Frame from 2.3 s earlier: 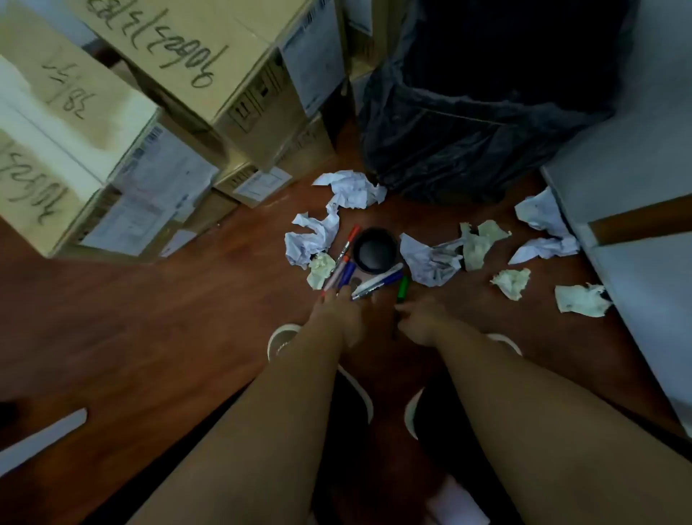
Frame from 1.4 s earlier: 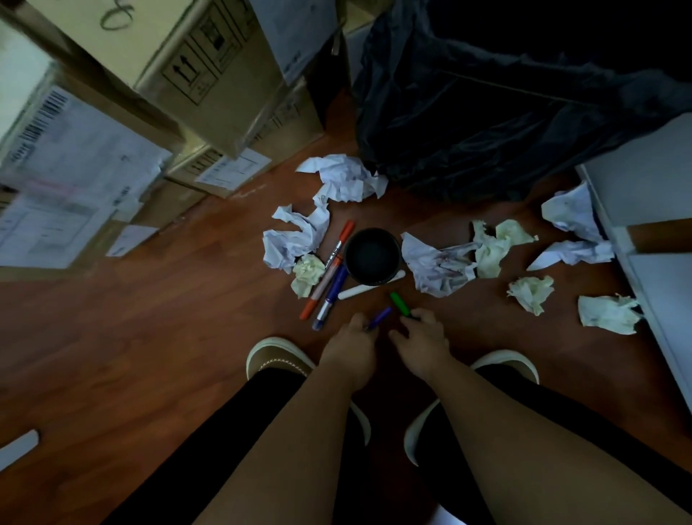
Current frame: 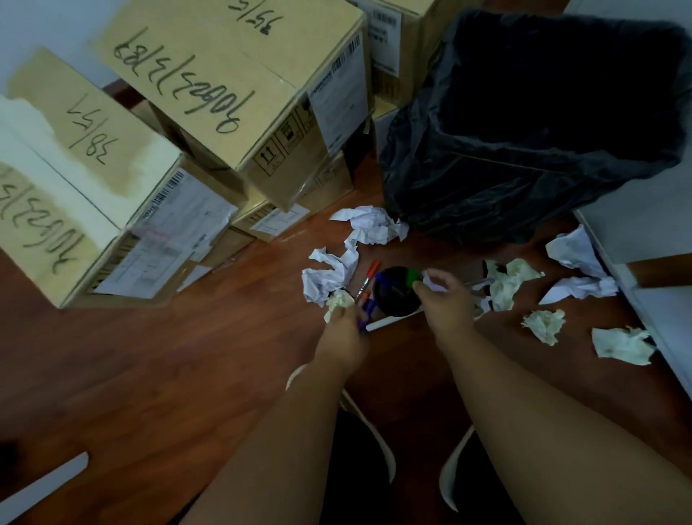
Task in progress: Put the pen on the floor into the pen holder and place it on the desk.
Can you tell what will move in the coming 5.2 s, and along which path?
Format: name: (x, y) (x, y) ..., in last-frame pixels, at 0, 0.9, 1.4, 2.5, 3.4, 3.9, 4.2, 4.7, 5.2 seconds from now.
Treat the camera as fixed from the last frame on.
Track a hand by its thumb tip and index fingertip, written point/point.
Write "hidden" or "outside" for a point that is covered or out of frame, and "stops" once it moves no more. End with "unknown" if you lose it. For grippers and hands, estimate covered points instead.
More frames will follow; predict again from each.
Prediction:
black mesh pen holder: (396, 292) (396, 292) (396, 292) (396, 292) (396, 292) (396, 292) (396, 292) (389, 293) (410, 360)
thick blue marker: (367, 312) (359, 335) (353, 300) (390, 278) stops
white highlighter with yellow cap: (389, 319) (415, 368) (432, 328) (411, 297) stops
thin red-capped pen: (368, 279) (368, 279) (368, 279) (368, 279) (349, 313) (348, 291) (373, 293) (390, 308) (390, 308)
orange-red marker: (352, 317) (352, 317) hidden (362, 304) (405, 352) (427, 281) (411, 285) stops
left hand: (361, 332)/(363, 320) (358, 369)/(364, 364) (384, 311)/(378, 299) (353, 310)/(358, 303) (343, 333)/(338, 316) (366, 309)/(365, 297) (374, 311)/(377, 287) (367, 310)/(376, 291) (388, 383)/(379, 360)
right hand: (417, 281)/(424, 271) (416, 345)/(414, 341) (437, 312)/(445, 294) (379, 340)/(370, 335) (395, 361)/(393, 346) (411, 274)/(418, 271) (418, 290)/(424, 266) (413, 303)/(406, 279) (445, 388)/(434, 344)

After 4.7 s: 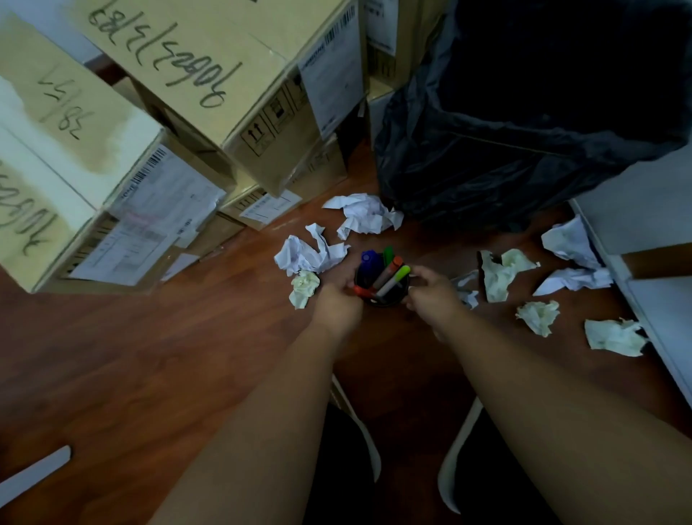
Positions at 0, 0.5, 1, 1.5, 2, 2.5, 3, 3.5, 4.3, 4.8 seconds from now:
black mesh pen holder: (382, 283) (404, 357) outside hidden hidden hidden hidden hidden hidden hidden
left hand: (359, 299)/(369, 280) (380, 372)/(371, 349) outside unknown
right hand: (406, 292)/(399, 268) (439, 376)/(428, 332) outside unknown

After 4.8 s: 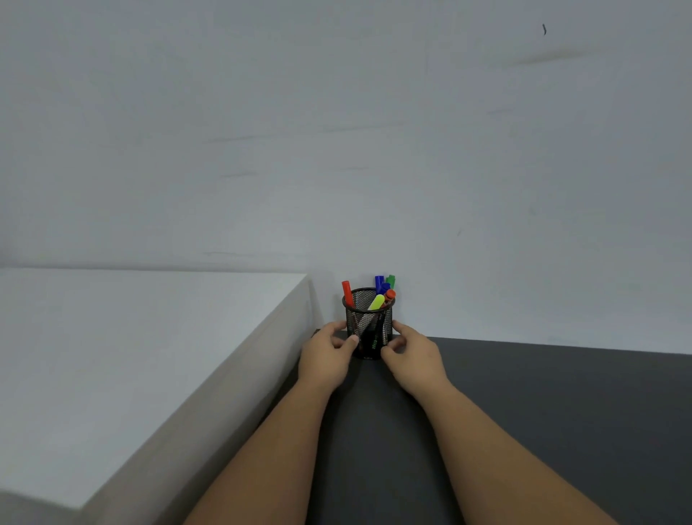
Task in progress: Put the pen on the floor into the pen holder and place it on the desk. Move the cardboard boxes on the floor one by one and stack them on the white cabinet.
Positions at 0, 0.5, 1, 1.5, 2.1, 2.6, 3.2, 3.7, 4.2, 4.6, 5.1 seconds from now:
left hand: (354, 334)/(346, 323) (363, 415)/(364, 392) outside unknown
right hand: (387, 347)/(385, 327) (387, 413)/(380, 391) outside unknown

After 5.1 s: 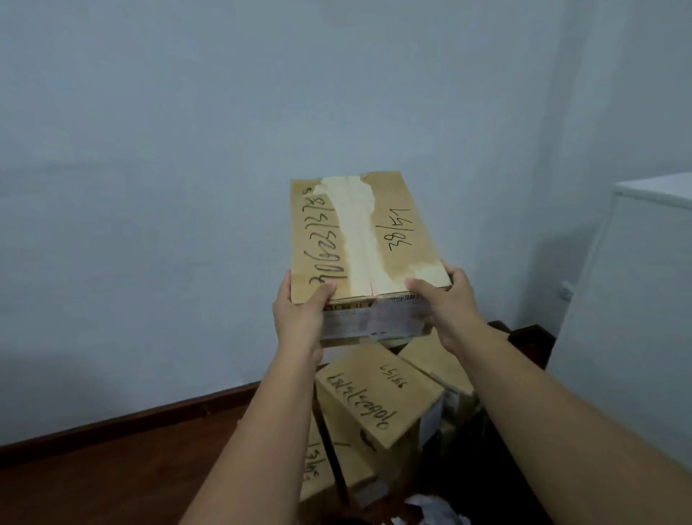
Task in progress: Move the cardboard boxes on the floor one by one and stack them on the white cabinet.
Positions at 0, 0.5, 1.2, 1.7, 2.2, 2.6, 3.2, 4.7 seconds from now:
cardboard box with pale tape patch, marked 38/57: (365, 254) outside hidden hidden hidden hidden hidden hidden
cardboard box marked 35/57: (381, 403) (381, 403) (381, 403) (381, 403) (381, 403) (381, 403) (381, 403) (364, 383)
left hand: (335, 282)/(304, 269) (686, 115)/(600, 92) unknown
right hand: (406, 279)/(431, 265) outside unknown

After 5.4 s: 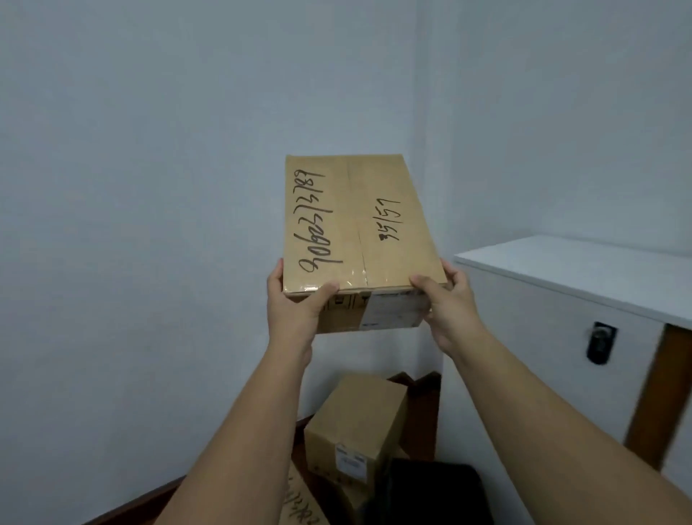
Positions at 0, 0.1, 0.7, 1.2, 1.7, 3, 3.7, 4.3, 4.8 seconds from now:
cardboard box marked 35/57: (360, 240) (411, 214) outside outside outside hidden hidden hidden outside
plain cardboard box with green smudges: (357, 424) (357, 424) (357, 424) (357, 424) (357, 424) (357, 424) (349, 416) (342, 329) (428, 168)
left hand: (341, 286)/(291, 260) (389, 258)/(334, 230) (652, 231)/(608, 186) outside outside (324, 409)/(313, 401) (326, 421)/(299, 418) (324, 341)/(293, 333) (392, 204)/(353, 191)
right hand: (409, 277)/(432, 261) (463, 251)/(491, 236) outside outside outside (386, 419)/(392, 415) (359, 444)/(370, 443) (370, 361)/(383, 348) (468, 226)/(496, 197)

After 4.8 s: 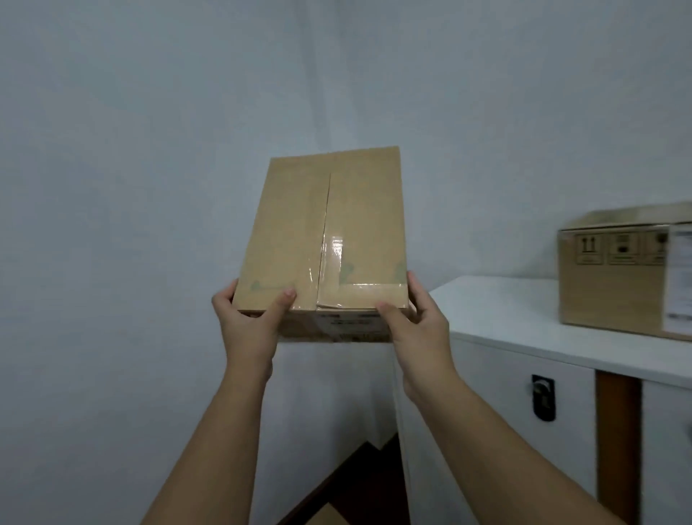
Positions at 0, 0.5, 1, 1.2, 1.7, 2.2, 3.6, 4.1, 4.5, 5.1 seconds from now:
plain cardboard box with green smudges: (328, 244) (527, 166) (577, 169) (493, 185) (477, 282) (498, 277) hidden hidden hidden hidden
left hand: (292, 291)/(246, 281) (480, 193)/(420, 175) (519, 190)/(483, 166) (444, 200)/(412, 178) (440, 275)/(408, 244) (494, 287)/(471, 236) outside/(249, 522) outside outside outside
right hand: (379, 305)/(402, 267) (618, 165)/(685, 90) (672, 164)/(684, 103) (553, 206)/(561, 152) (517, 288)/(512, 246) (579, 250)/(592, 209) (316, 496)/(309, 467) outside outside outside

